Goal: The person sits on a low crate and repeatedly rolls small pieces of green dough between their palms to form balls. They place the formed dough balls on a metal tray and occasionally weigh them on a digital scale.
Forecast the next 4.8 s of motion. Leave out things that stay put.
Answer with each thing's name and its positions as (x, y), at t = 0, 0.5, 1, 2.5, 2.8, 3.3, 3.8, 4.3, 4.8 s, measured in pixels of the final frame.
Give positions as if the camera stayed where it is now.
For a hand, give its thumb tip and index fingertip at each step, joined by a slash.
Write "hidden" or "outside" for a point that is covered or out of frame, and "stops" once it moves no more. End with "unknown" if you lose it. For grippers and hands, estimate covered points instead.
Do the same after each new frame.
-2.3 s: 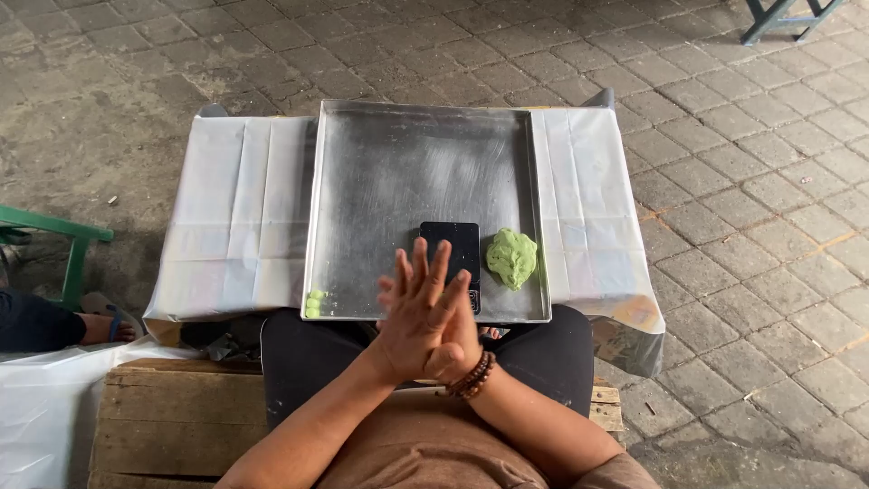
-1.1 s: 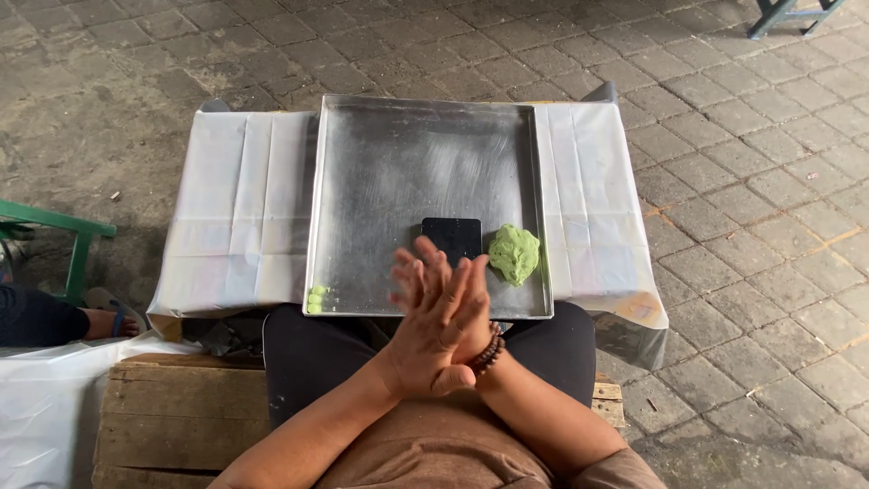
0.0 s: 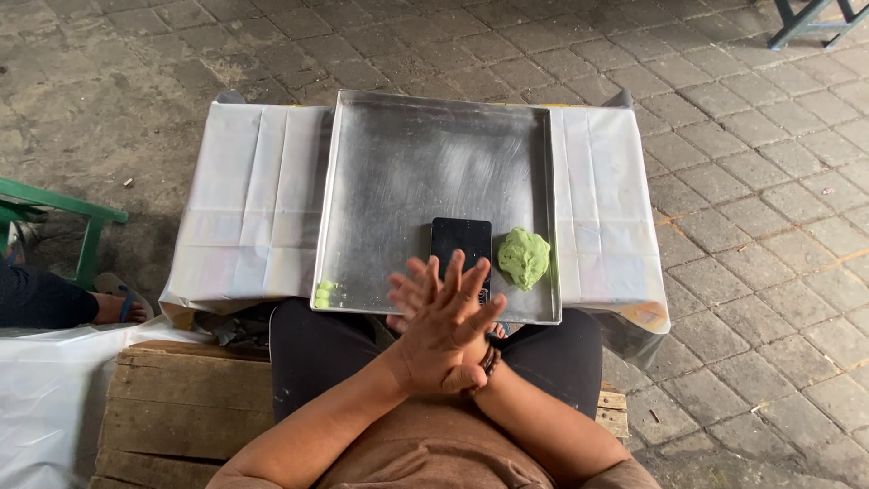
left hand: (487, 394)/(509, 300) (476, 356)/(479, 272) (491, 386)/(507, 298) (477, 355)/(482, 272) (480, 362)/(487, 276) (486, 371)/(490, 283) (488, 377)/(497, 285) (475, 348)/(474, 269) (494, 389)/(506, 301)
right hand: (500, 283)/(450, 232) (523, 287)/(475, 229) (505, 291)/(467, 227) (506, 333)/(493, 253) (503, 334)/(497, 252) (510, 329)/(514, 246) (486, 273)/(418, 246) (499, 263)/(431, 239) (494, 247)/(426, 223)

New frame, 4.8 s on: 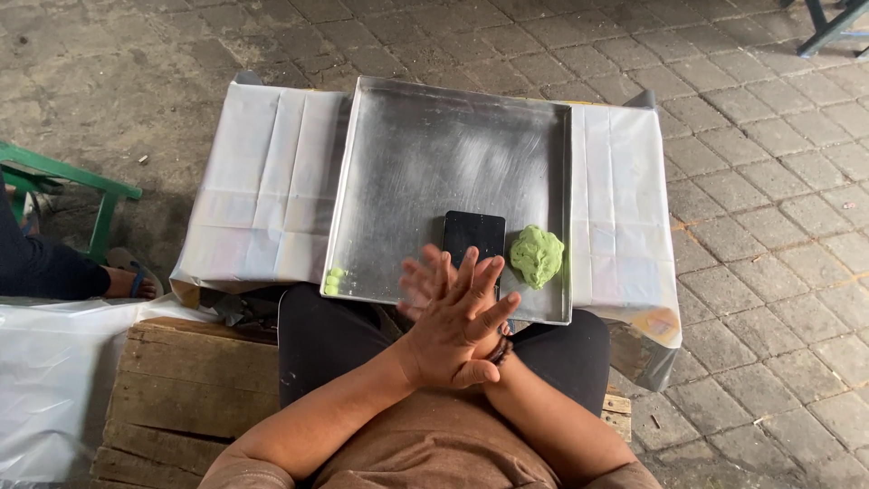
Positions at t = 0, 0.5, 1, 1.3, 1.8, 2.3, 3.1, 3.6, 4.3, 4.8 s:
left hand: (504, 386)/(521, 299) (494, 355)/(497, 271) (506, 372)/(513, 283) (494, 357)/(497, 272) (492, 347)/(498, 264) (493, 349)/(497, 266) (508, 378)/(521, 291) (498, 358)/(509, 271) (496, 355)/(507, 269) (501, 372)/(511, 290)
right hand: (511, 243)/(443, 215) (483, 342)/(491, 250) (520, 279)/(482, 207) (525, 262)/(464, 211) (502, 377)/(519, 289) (513, 359)/(521, 271) (520, 323)/(517, 237) (501, 333)/(491, 247) (519, 325)/(498, 242) unknown

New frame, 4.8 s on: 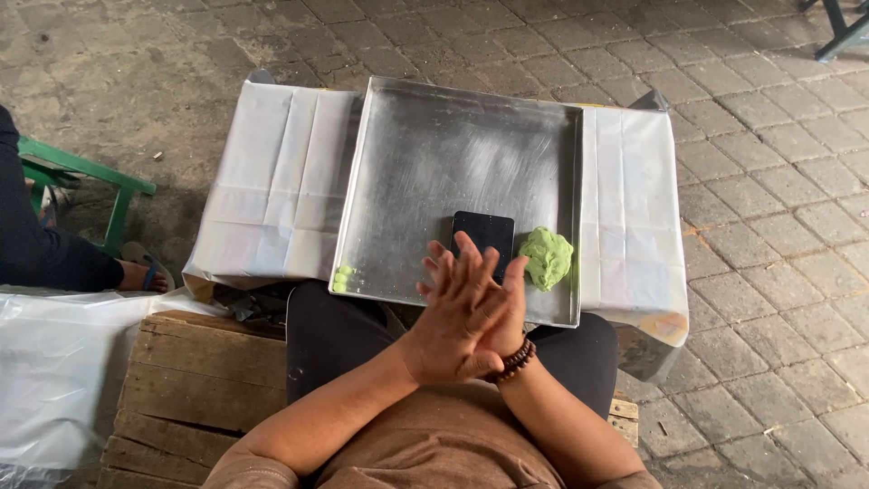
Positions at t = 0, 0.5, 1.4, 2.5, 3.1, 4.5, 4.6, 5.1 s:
left hand: (507, 374)/(518, 292) (512, 371)/(526, 282) (508, 373)/(519, 287) (511, 373)/(523, 291) (500, 355)/(504, 272) (496, 345)/(499, 267) (510, 371)/(523, 291) (501, 344)/(509, 265)

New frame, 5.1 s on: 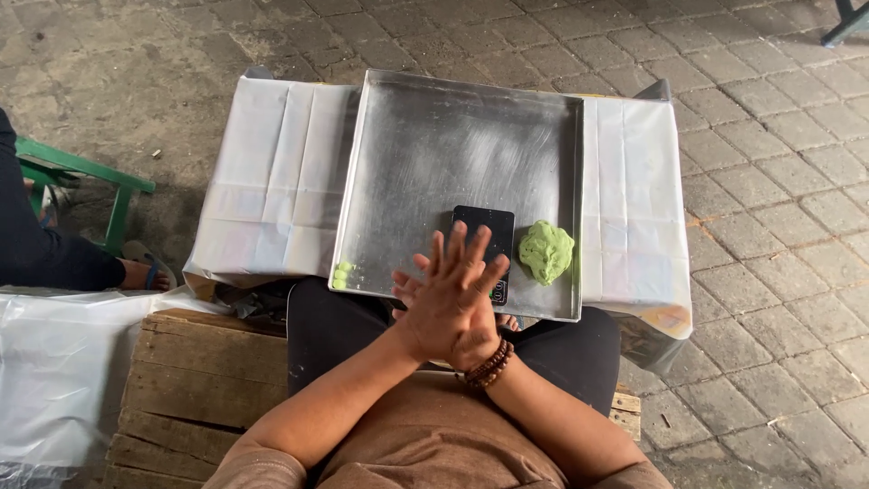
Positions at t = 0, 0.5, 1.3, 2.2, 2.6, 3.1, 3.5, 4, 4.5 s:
left hand: (502, 340)/(511, 260) (486, 316)/(481, 239) (457, 272)/(449, 245) (346, 264)/(345, 266) (348, 260)/(346, 265) (349, 265)/(343, 267) (367, 271)/(364, 258) (455, 343)/(455, 337) (445, 336)/(445, 331)
right hand: (511, 257)/(444, 233) (503, 249)/(425, 239) (452, 263)/(432, 248) (554, 265)/(540, 263) (579, 271)/(579, 269) (540, 260)/(553, 252) (543, 261)/(547, 256) (545, 258)/(547, 256) (551, 270)/(545, 263)

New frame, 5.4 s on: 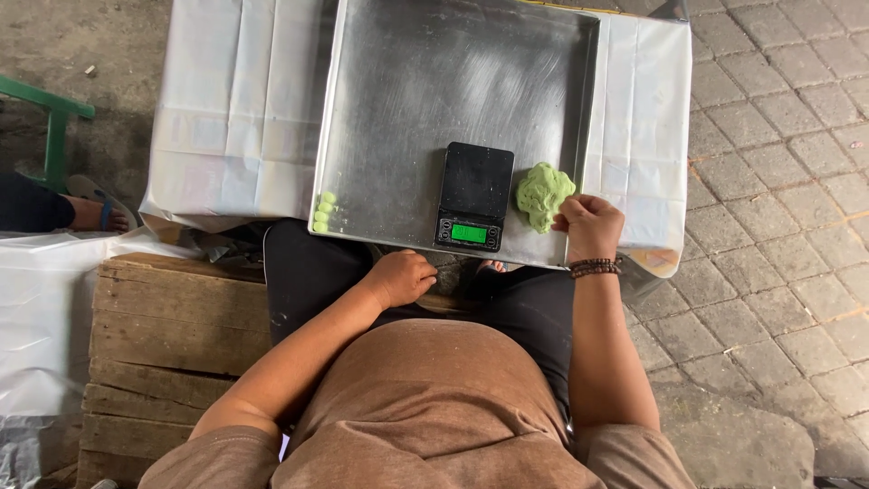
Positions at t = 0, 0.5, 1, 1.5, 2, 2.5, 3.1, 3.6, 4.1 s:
small green dough piece: hidden hidden (481, 195) (481, 195) (480, 195) (456, 193) hidden hidden hidden
left hand: (435, 281)/(432, 277) (433, 280)/(427, 278) (434, 279)/(427, 278) (433, 279)/(430, 275) (438, 278)/(436, 277) (444, 210)/(447, 199) (438, 175)/(453, 169) (494, 261)/(506, 192) (507, 318)/(528, 225)
right hand: (562, 207)/(564, 203) (478, 198)/(483, 194) (526, 212)/(530, 206) (517, 219)/(521, 214) (487, 205)/(490, 194) (465, 195)/(465, 192) (441, 228)/(438, 224) (513, 183)/(436, 153) (553, 203)/(465, 164)

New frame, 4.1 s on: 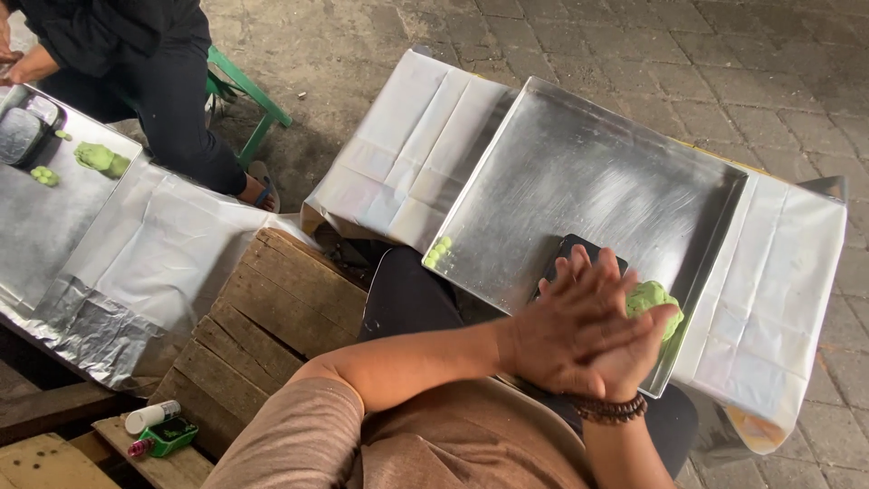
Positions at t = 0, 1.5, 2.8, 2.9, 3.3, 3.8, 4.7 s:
left hand: (601, 395)/(648, 319) (603, 423)/(653, 340) (597, 387)/(639, 307) (604, 416)/(654, 332) (595, 416)/(650, 339) (596, 390)/(640, 310) (595, 428)/(651, 351)
right hand: (676, 309)/(600, 250) (658, 295)/(597, 243) (691, 336)/(645, 290) (688, 336)/(643, 290) (684, 340)/(636, 293) (674, 312)/(605, 252) unknown

